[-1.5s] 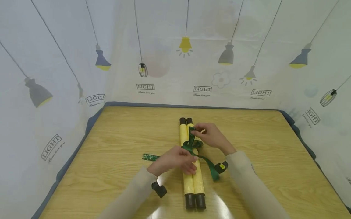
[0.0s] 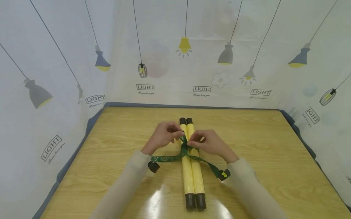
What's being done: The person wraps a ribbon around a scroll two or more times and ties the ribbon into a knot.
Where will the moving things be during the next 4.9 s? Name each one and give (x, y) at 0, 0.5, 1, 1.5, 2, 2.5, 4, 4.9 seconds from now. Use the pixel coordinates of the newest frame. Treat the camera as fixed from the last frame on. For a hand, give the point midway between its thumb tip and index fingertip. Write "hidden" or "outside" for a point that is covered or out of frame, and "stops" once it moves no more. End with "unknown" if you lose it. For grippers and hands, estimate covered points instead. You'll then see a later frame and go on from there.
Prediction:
green patterned ribbon: (186, 149) (187, 148) (187, 148) (187, 149) (191, 148) (190, 148) (194, 152) (194, 147)
left hand: (184, 132) (182, 132) (181, 132) (179, 132) (175, 131) (172, 132) (193, 153) (191, 143)
right hand: (189, 143) (198, 159) (198, 157) (208, 157) (224, 163) (241, 171) (192, 142) (194, 140)

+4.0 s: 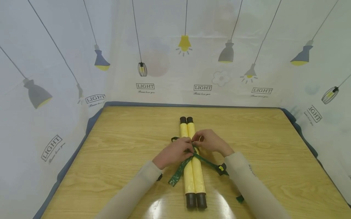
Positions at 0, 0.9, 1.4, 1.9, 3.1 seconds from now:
green patterned ribbon: (194, 151) (194, 147) (193, 145) (192, 143) hidden
left hand: (193, 152) (192, 142) (190, 139) (187, 136) unknown

